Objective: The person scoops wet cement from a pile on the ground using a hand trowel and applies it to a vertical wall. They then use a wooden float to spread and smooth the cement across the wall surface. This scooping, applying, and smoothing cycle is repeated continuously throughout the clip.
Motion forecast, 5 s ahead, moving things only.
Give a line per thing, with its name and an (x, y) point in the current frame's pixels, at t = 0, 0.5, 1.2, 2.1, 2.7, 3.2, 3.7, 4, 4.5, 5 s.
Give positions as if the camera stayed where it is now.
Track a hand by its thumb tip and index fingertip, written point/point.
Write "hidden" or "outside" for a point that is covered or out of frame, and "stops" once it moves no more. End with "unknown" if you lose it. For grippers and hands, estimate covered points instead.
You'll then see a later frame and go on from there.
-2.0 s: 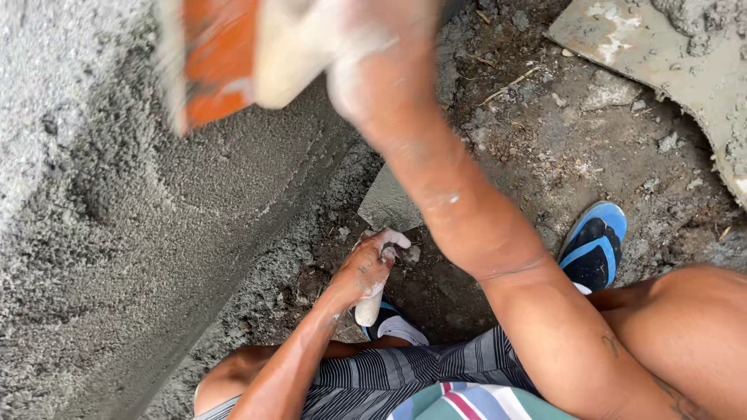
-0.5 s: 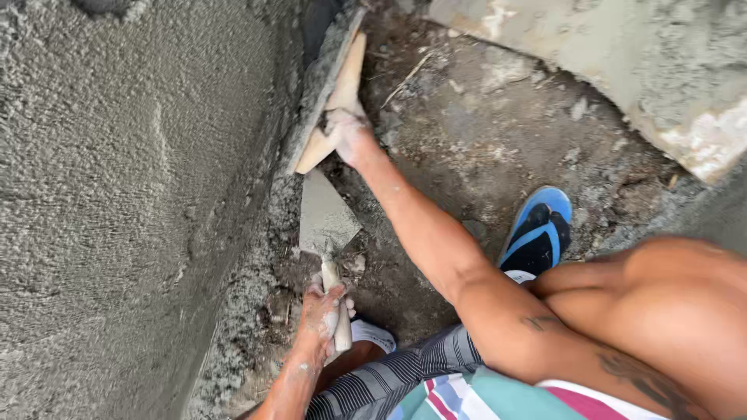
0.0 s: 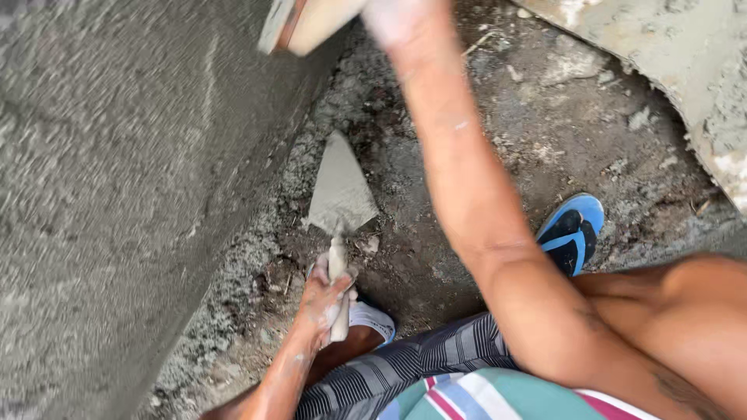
pointed metal trowel with pale handle: (340, 204) (332, 153) (336, 130) (375, 80) outside outside outside outside outside (316, 59)
orange float with wooden handle: hidden hidden outside (558, 11) (552, 19) outside outside outside outside outside
left hand: (351, 273)/(345, 257) (337, 215)/(334, 212) (334, 181)/(323, 169) (378, 132)/(371, 119) (456, 103)/(453, 34) (585, 18)/outside (605, 16)/outside (660, 15)/outside (544, 103)/(634, 22) (310, 202)/(298, 169)

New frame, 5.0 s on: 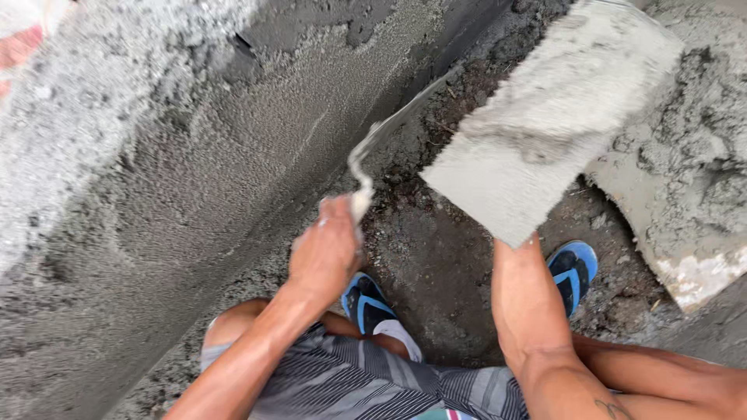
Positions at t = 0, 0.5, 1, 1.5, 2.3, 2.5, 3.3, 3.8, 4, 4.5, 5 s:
pointed metal trowel with pale handle: (379, 134) (360, 209) (375, 196) (365, 222) (375, 209) (385, 210) (391, 200) (506, 167) (546, 113) (621, 96) (642, 72)
orange float with wooden handle: (558, 117) (371, 51) (135, 129) (370, 90) (421, 107) (414, 93) (175, 149) (637, 123) outside outside (688, 149)
left hand: (351, 234)/(346, 208) (329, 297)/(319, 259) (342, 281)/(338, 274) (342, 279)/(342, 257) (341, 271)/(337, 242) (343, 269)/(341, 247) (346, 265)/(345, 244) (474, 203)/(470, 185) (502, 144)/(494, 129) (560, 132)/(561, 111) (582, 118)/(570, 100)
right hand: (530, 120)/(508, 87) (388, 60)/outside (214, 159)/(244, 88) (365, 119)/(396, 82) (411, 135)/(430, 89) (409, 108)/(438, 74) (166, 191)/(184, 127) (688, 117)/(702, 98) outside (746, 173)/(731, 160) (685, 168)/(661, 143)

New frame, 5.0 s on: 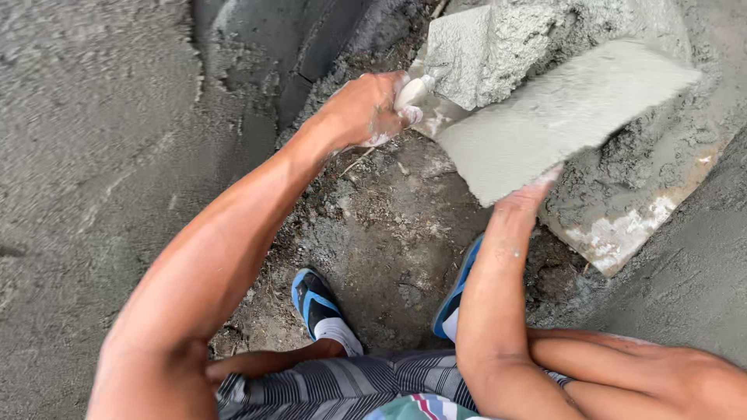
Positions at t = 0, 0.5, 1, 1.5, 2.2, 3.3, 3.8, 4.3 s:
pointed metal trowel with pale handle: (461, 61) (398, 137) (211, 169) (182, 189) (101, 184) (86, 166) outside hidden
orange float with wooden handle: (566, 117) (457, 139) (326, 146) (309, 125) (256, 108) (274, 111) (94, 85) (140, 106)
left hand: (413, 120)/(404, 100) (326, 210)/(330, 185) (200, 285)/(175, 253) (178, 324)/(148, 286) (116, 364)/(82, 326) (82, 347)/(77, 308) (26, 416)/(51, 351) (80, 303)/(49, 272)
right hand: (564, 138)/(543, 113) (435, 138)/(411, 121) (341, 148)/(315, 138) (306, 142)/(319, 118) (258, 118)/(277, 86) (272, 125)/(298, 100) (101, 99)/(133, 31) (194, 160)/(212, 90)

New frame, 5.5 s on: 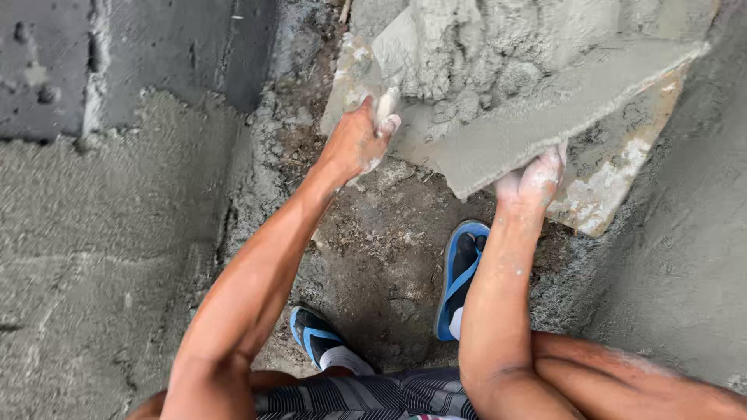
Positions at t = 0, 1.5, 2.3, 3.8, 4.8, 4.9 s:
pointed metal trowel with pale handle: (406, 56) (220, 300) (200, 299) (193, 340) (242, 285) (239, 296)
orange float with wooden handle: (566, 114) (301, 113) (234, 114) outside outside outside
left hand: (395, 125)/(378, 102) (206, 409)/(201, 368) (183, 402)/(176, 366) (192, 366)/(185, 350) (207, 373)/(213, 355) (216, 369)/(220, 350)
right hand: (551, 135)/(558, 112) (302, 116)/(293, 103) (241, 131)/(261, 89) (52, 312)/(40, 268) outside outside

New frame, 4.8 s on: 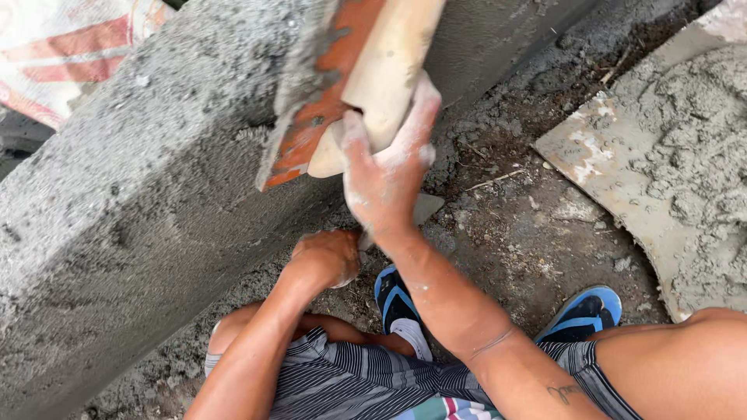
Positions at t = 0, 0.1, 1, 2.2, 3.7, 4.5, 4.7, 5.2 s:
pointed metal trowel with pale handle: (423, 210) (404, 218) (398, 234) (389, 228) (513, 184) (662, 121) (675, 126) (736, 112)
orange float with wooden handle: (356, 76) (302, 75) (317, 121) (88, 238) outside outside outside (702, 186)
left hand: (348, 259)/(349, 249) (348, 262)/(351, 251) (352, 280)/(351, 269) (359, 278)/(361, 267) (451, 219)/(457, 184) (610, 156)/(614, 133) (625, 166)/(620, 139) (645, 165)/(655, 130)
right hand: (352, 117)/(405, 77) (302, 141)/(354, 97) (291, 174)/(347, 129) (197, 276)/(199, 225) outside outside outside (699, 191)/(688, 170)

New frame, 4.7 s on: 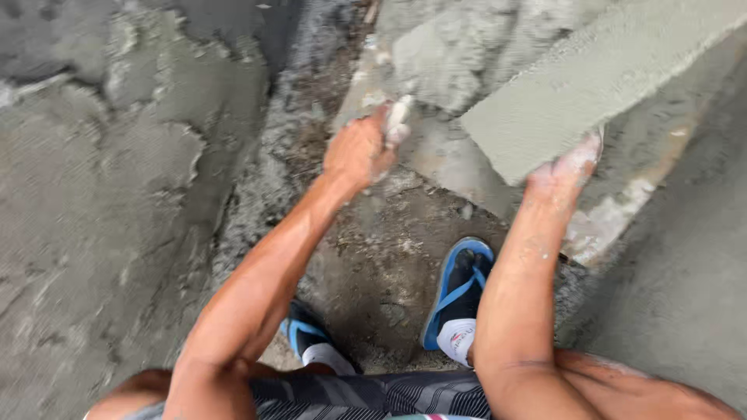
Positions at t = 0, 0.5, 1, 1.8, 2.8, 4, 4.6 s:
pointed metal trowel with pale handle: (427, 64) (398, 79) (337, 150) (213, 223) (229, 247) (225, 277) (223, 275)
orange float with wooden handle: (601, 82) (504, 100) (458, 116) (399, 121) (157, 89) (268, 124) (213, 139)
left hand: (401, 132)/(389, 101) (350, 175)/(345, 127) (268, 243)/(283, 205) (200, 305)/(190, 271) (209, 329)/(202, 294) (194, 340)/(202, 319) (188, 338)/(202, 311)
right hand: (610, 110)/(595, 84) (499, 111)/(489, 86) (417, 115)/(417, 83) (367, 134)/(370, 105) (177, 127)/(199, 48) (255, 155)/(260, 112) (215, 167)/(219, 124)

